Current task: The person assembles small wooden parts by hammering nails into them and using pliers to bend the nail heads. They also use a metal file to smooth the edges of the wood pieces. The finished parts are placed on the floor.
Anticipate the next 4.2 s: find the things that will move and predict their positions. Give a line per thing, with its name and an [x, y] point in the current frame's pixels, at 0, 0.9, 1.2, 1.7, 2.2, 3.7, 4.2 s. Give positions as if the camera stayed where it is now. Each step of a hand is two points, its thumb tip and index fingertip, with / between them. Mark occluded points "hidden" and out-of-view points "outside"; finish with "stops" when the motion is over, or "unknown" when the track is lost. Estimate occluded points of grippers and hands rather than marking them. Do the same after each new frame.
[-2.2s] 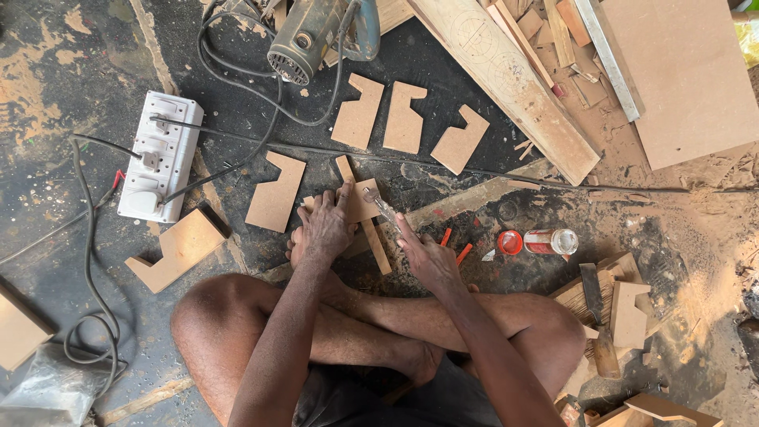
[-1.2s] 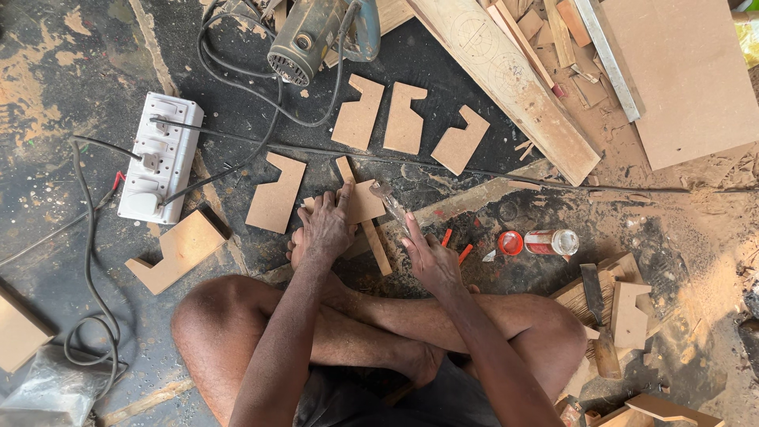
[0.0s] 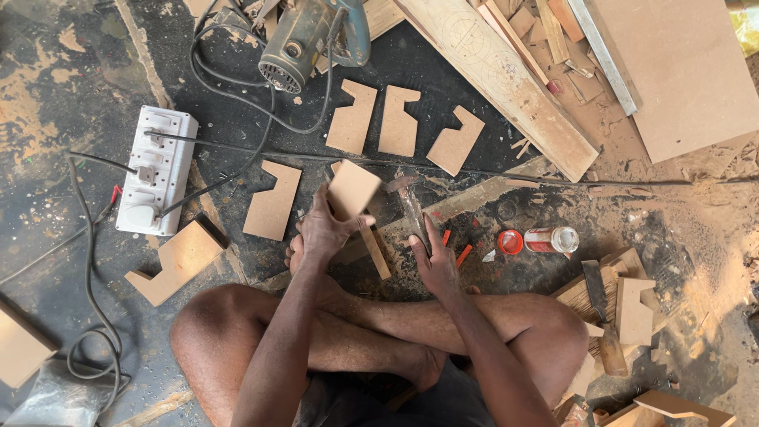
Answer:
small metal hammer: [413, 210] [409, 216] [408, 216] [407, 213] [391, 217] [391, 215] [400, 215]
notched wooden piece: [351, 191] [354, 206] stops
left hand: [369, 221]/[326, 184] [329, 229]/[331, 185] [330, 225]/[355, 192] [343, 242]/[345, 189] [344, 242]/[345, 188] [346, 241]/[345, 189] [354, 244]/[339, 204]
right hand: [413, 240]/[428, 215] [410, 240]/[418, 219] [409, 242]/[418, 220] [411, 243]/[424, 212] [402, 248]/[406, 218] [402, 248]/[406, 219] [409, 245]/[417, 215]

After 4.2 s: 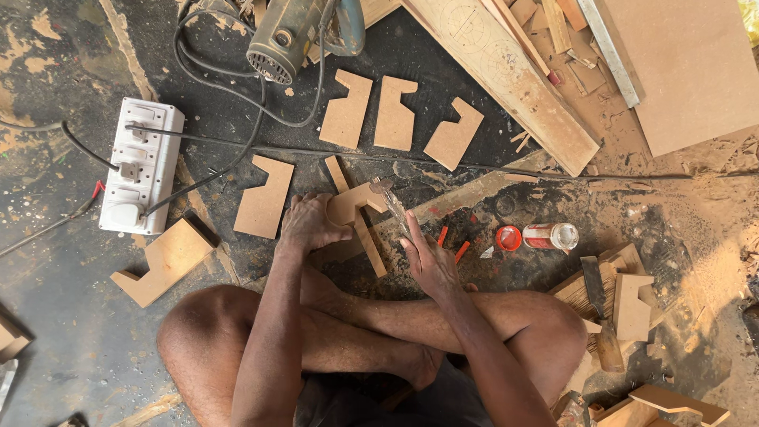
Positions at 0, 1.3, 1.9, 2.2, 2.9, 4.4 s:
small metal hammer: [396, 211] [391, 211] [390, 210] [390, 211] [403, 237] [403, 237]
orange-handled pliers: [451, 249] [451, 249] [451, 249] [451, 249] [451, 249] outside
notched wooden piece: [350, 205] [348, 206] [349, 205] [348, 205] [350, 201] [378, 401]
left hand: [349, 241]/[333, 200] [330, 241]/[334, 187] [328, 239]/[334, 188] [329, 241]/[334, 188] [338, 212]/[346, 208] outside/[378, 381]
right hand: [405, 242]/[414, 212] [406, 243]/[407, 212] [403, 242]/[404, 212] [403, 244]/[404, 213] [430, 235]/[436, 240] [599, 393]/[532, 355]

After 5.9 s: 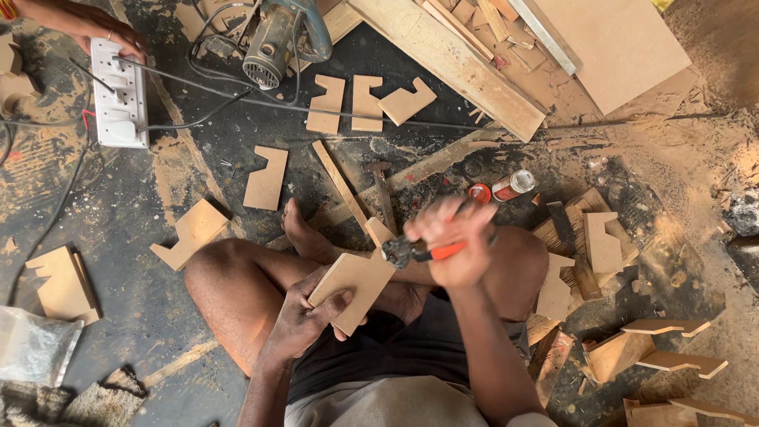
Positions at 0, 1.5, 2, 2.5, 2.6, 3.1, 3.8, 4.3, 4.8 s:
orange-handled pliers: [422, 247] [408, 244] [405, 251] [420, 246] [412, 250] [428, 235] [439, 232] [440, 235] [432, 244]
notched wooden piece: [353, 285] [337, 257] [338, 258] [349, 256] [348, 257] [353, 250] [350, 260] [310, 224] [325, 184]
left hand: [348, 292]/[357, 271] [347, 258]/[336, 229] [355, 259]/[339, 231] [368, 259]/[347, 229] [368, 259]/[348, 230] [369, 257]/[357, 227] [365, 266]/[362, 244] [319, 229]/[303, 208] [327, 192]/[313, 180]
right hand: [491, 212]/[446, 219] [482, 256]/[439, 225] [456, 258]/[431, 228] [496, 234]/[458, 222] [482, 245]/[446, 231] [509, 205]/[471, 200] [518, 187]/[481, 192] [503, 201]/[472, 202] [479, 206]/[452, 211]

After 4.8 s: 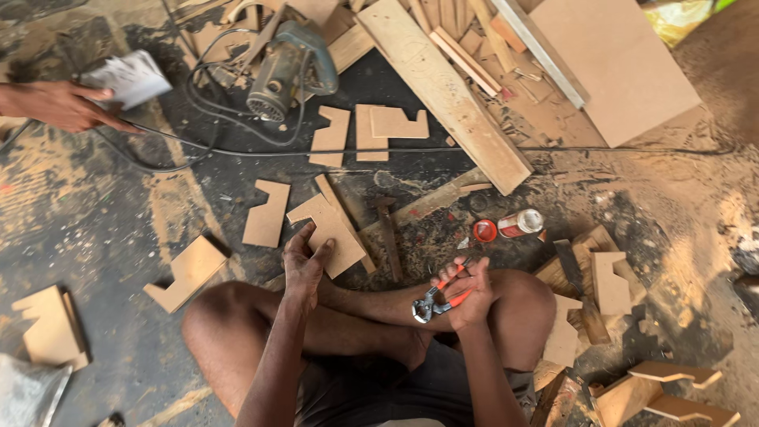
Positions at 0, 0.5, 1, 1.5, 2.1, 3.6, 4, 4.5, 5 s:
orange-handled pliers: [440, 299] [439, 296] [440, 287] [443, 284] [444, 278] [448, 247] stops
notched wooden piece: [330, 234] [420, 187] [430, 175] stops
thick stack of notched wooden pieces: [190, 273] [190, 273] [190, 273] [190, 273] [203, 254] [282, 321] [285, 332] [302, 336] [325, 317]
left hand: [331, 241]/[316, 227] [420, 192]/[410, 177] [417, 180]/[414, 173] [301, 210]/[289, 196] [224, 270]/[181, 242] [295, 332]/[280, 292] [284, 337]/[296, 290] [308, 335]/[313, 299] [298, 307]/[334, 279]
right hand: [489, 260]/[461, 264] [486, 260]/[456, 264] [487, 251]/[458, 255] [489, 250]/[460, 252] [496, 246]/[465, 246] [396, 264]/[403, 249] [415, 255]/[423, 244] [456, 285]/[459, 269] [524, 390]/[560, 398]

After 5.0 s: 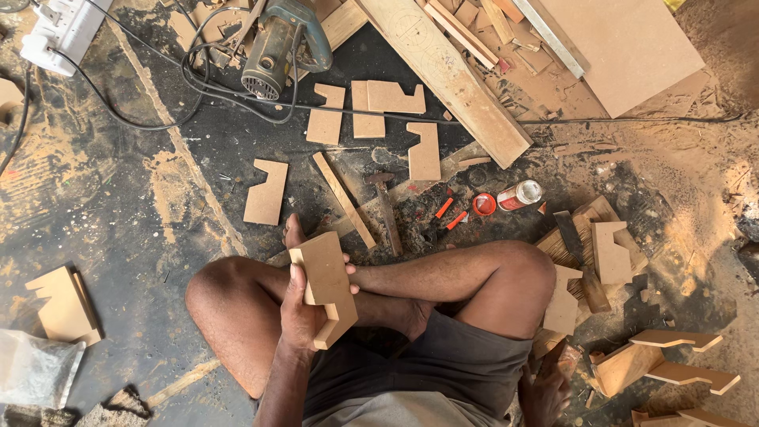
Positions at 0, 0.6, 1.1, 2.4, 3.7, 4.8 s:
thick stack of notched wooden pieces: [325, 285] [336, 289] [330, 285] [328, 289] [320, 298] [328, 306]
long metal file: hidden [536, 361] [599, 353] [470, 350] [462, 362] [470, 368]
left hand: [296, 270]/[331, 246] [355, 301]/[328, 247] [352, 306]/[316, 243] [358, 325]/[314, 254] [347, 320]/[303, 268] [340, 332]/[314, 274]
right hand: [523, 355]/[559, 362] [526, 359]/[522, 356] [552, 384]/[546, 382] [529, 382]/[517, 392] outside/[531, 412] [545, 403]/[542, 408]

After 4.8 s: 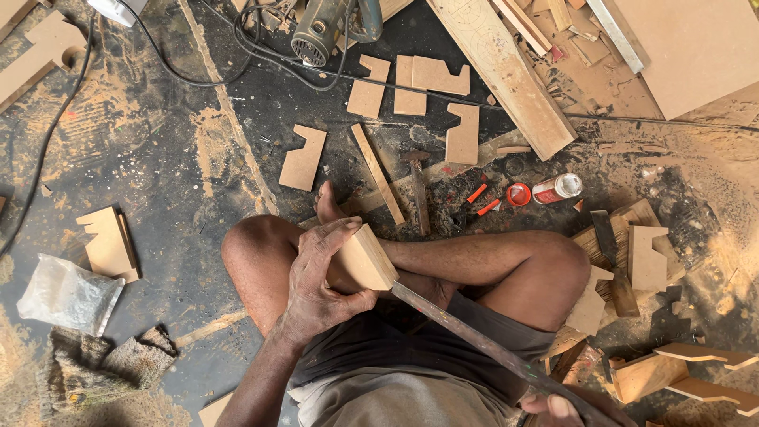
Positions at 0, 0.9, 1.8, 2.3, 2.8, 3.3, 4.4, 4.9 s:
thick stack of notched wooden pieces: [364, 260] [360, 264] [334, 288] [331, 295] [332, 294] [336, 294] [342, 295] [347, 298]
long metal file: [489, 348] [476, 352] [447, 360] [437, 369] [443, 368] [444, 368] [455, 369] [459, 372]
left hand: [370, 289]/[354, 227] [368, 289]/[351, 233] [357, 315]/[322, 256] [363, 319]/[321, 263] [364, 321]/[321, 266] [366, 319]/[327, 265] [362, 323]/[331, 265] [365, 321]/[336, 268]
right hand: [565, 389]/[558, 395] [550, 401]/[538, 403] [516, 408]/[508, 399] [496, 413]/[488, 401] [501, 406]/[493, 395] [504, 405]/[498, 392] [509, 405]/[504, 395] [512, 411]/[509, 400]

